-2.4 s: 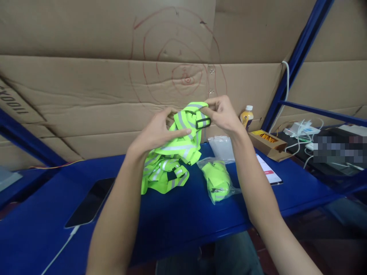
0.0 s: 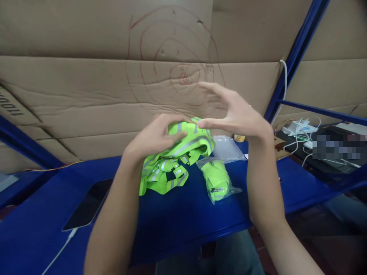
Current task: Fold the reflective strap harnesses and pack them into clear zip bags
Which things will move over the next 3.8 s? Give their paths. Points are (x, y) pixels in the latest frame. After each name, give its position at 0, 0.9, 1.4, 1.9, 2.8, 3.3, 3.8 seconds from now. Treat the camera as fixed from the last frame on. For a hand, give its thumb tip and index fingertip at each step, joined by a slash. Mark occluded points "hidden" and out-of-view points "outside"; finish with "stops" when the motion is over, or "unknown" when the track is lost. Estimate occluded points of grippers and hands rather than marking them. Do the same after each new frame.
neon green reflective strap harness: (190, 137) (184, 129) (188, 125) (189, 133) (183, 128) (188, 127) (205, 109)
left hand: (190, 130)/(193, 123) (176, 112)/(172, 106) (177, 117)/(167, 111) (185, 117)/(180, 112) (178, 110)/(167, 112) (184, 112)/(174, 104) (175, 103)/(175, 113)
right hand: (198, 129)/(197, 96) (197, 115)/(197, 106) (197, 107)/(197, 107) (191, 112)/(188, 109) (185, 102)/(189, 99) (195, 99)/(199, 100) (211, 84)/(211, 85)

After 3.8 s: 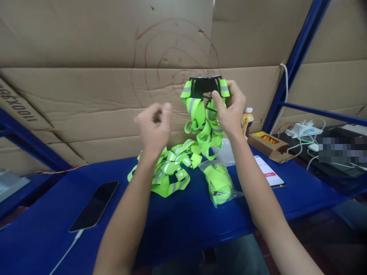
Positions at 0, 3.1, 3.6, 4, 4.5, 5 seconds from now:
neon green reflective strap harness: (205, 113) (179, 161) (186, 152) (186, 152) (185, 152) (186, 146)
left hand: (176, 109)/(176, 118) (119, 101)/(115, 91) (173, 127)/(179, 115) (173, 127)/(178, 118) (184, 126)/(180, 97) (179, 109)/(179, 123)
right hand: (211, 89)/(210, 90) (225, 92)/(225, 84) (187, 114)/(182, 110) (184, 118)/(181, 111) (182, 122)/(179, 119) (194, 118)/(193, 120)

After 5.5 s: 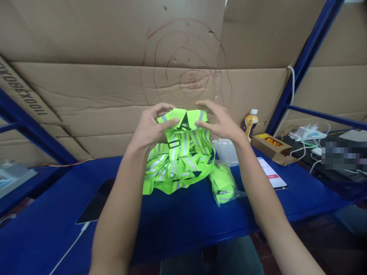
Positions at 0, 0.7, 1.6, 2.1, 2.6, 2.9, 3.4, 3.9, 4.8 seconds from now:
neon green reflective strap harness: (185, 141) (193, 144) (191, 137) (188, 140) (181, 126) (191, 129) (183, 135) (187, 126) (186, 124)
left hand: (182, 121)/(175, 112) (194, 123)/(189, 126) (196, 130)/(191, 119) (188, 114)/(183, 126) (188, 123)/(180, 110) (195, 119)/(189, 107) (180, 114)/(177, 119) (191, 140)/(189, 110) (187, 119)/(183, 114)
right hand: (193, 124)/(192, 109) (194, 127)/(198, 129) (191, 132)/(199, 129) (188, 126)/(185, 127) (186, 124)/(181, 111) (194, 125)/(194, 122) (191, 122)/(178, 115) (187, 135)/(182, 112) (185, 123)/(181, 110)

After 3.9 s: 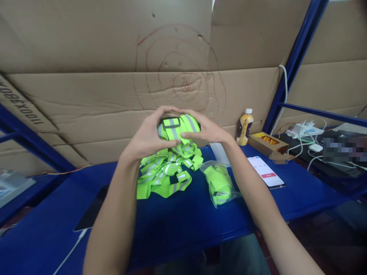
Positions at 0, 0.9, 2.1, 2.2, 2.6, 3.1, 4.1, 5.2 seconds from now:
neon green reflective strap harness: (179, 128) (179, 126) (179, 126) (177, 124) (179, 122) (197, 152) (189, 158) (185, 166)
left hand: (184, 143)/(180, 113) (179, 122)/(175, 117) (176, 105)/(182, 121) (177, 112)/(178, 120) (186, 129)/(184, 114) (205, 162)/(193, 140) (180, 158)/(184, 154) (169, 153)/(173, 161)
right hand: (179, 138)/(174, 115) (176, 126)/(173, 114) (174, 126)/(177, 117) (174, 127)/(175, 116) (185, 98)/(176, 102) (203, 135)/(203, 143) (200, 144)/(191, 139) (167, 181)/(176, 157)

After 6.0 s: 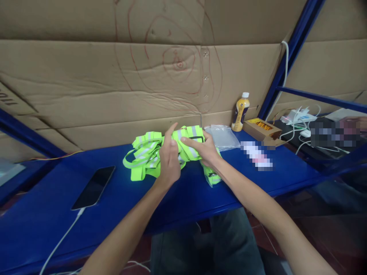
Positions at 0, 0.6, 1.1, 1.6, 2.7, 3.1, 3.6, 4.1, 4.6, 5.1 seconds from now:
neon green reflective strap harness: (188, 143) (216, 120) (246, 113) (225, 119) (204, 137) (201, 137) (200, 138) (199, 140) stops
clear plastic zip bag: (224, 137) (221, 132) (220, 130) hidden (177, 137) (174, 141) (173, 148) (170, 149) stops
left hand: (172, 139)/(177, 123) (185, 113)/(194, 120) (212, 132)/(211, 128) unknown
right hand: (179, 142)/(183, 131) (215, 112)/(219, 113) (251, 104)/(249, 104) (226, 110)/(230, 110) (201, 136)/(200, 128) (199, 135)/(199, 128) (193, 136)/(196, 128) (191, 144)/(195, 135) stops

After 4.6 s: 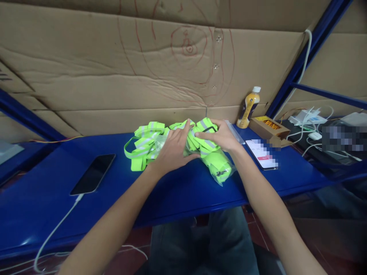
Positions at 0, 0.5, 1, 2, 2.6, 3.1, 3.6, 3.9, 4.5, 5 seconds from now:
neon green reflective strap harness: (202, 135) (202, 136) (201, 136) (198, 139) (196, 137) (199, 139) (195, 136) (192, 137) stops
clear plastic zip bag: (172, 142) (173, 142) (172, 142) (164, 146) (162, 148) (163, 146) (159, 148) (156, 148) stops
left hand: (202, 156)/(191, 118) (195, 154)/(193, 127) (199, 150)/(191, 127) (205, 166)/(195, 126) (197, 151)/(188, 125) (201, 157)/(194, 125) (196, 148)/(185, 127) (196, 149)/(186, 132) (203, 154)/(189, 130) (194, 152)/(186, 132)
right hand: (194, 136)/(197, 128) (194, 135)/(198, 128) (194, 136)/(197, 128) (190, 130)/(195, 128) (191, 148)/(189, 130) (193, 146)/(195, 137) (186, 138)/(188, 131) (183, 136)/(190, 135) (183, 147)/(188, 140) (185, 144)/(194, 132)

